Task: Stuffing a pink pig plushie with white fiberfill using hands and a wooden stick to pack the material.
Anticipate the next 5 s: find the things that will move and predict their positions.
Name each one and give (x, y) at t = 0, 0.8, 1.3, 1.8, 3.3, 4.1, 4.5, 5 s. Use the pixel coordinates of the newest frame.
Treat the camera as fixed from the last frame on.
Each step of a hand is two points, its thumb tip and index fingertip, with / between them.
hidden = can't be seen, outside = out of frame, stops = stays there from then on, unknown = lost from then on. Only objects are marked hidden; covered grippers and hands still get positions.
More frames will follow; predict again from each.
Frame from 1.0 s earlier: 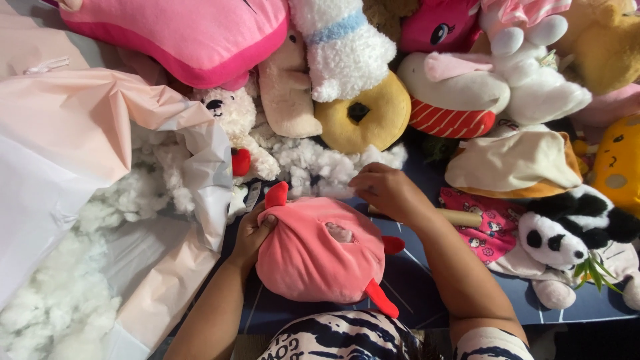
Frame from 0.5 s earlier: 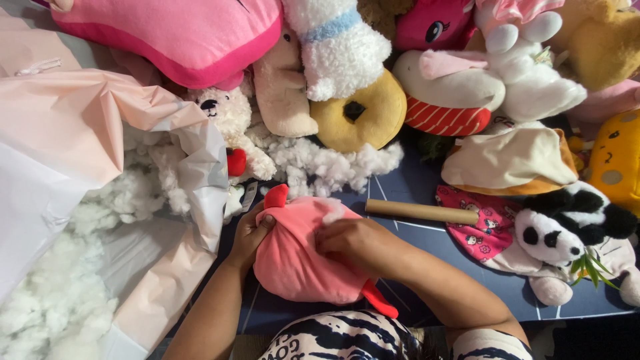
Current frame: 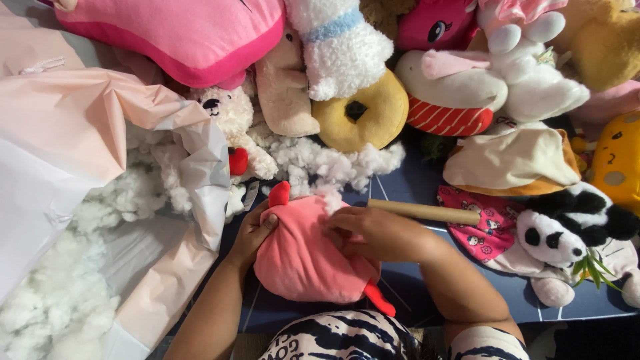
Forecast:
clump of white fiberfill: (381, 160) (381, 160) (381, 160) (371, 174) (318, 250) (317, 255) (312, 244) (323, 236)
left hand: (276, 213)/(291, 206) (300, 242)/(300, 213) (292, 226)/(295, 217) (291, 225)/(294, 218) (288, 215)/(298, 203) (283, 216)/(294, 208) (294, 219)/(304, 200) (281, 214)/(291, 208)
right hand: (345, 251)/(326, 229) (323, 236)/(312, 225) (365, 172)/(368, 155) (383, 173)/(379, 158) (314, 233)/(309, 235) (328, 268)/(338, 264) (314, 221)/(311, 218) (329, 240)/(309, 219)

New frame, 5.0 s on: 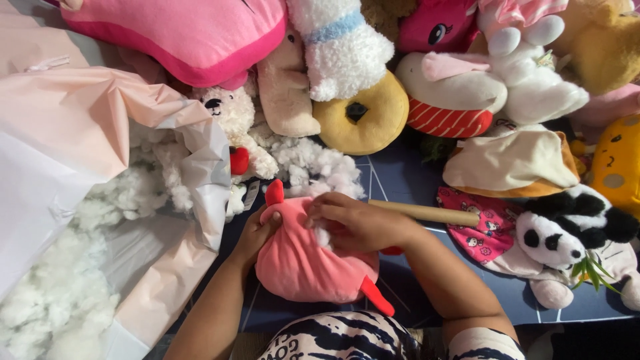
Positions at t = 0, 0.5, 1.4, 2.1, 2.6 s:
left hand: (280, 214)/(290, 209) (290, 219)/(299, 210) (276, 241)/(278, 208) (314, 265)/(299, 240) (319, 269)/(306, 227)
right hand: (327, 240)/(308, 219) (314, 224)/(308, 213) (330, 277)/(344, 256) (332, 268)/(331, 244) (316, 248)/(304, 227)

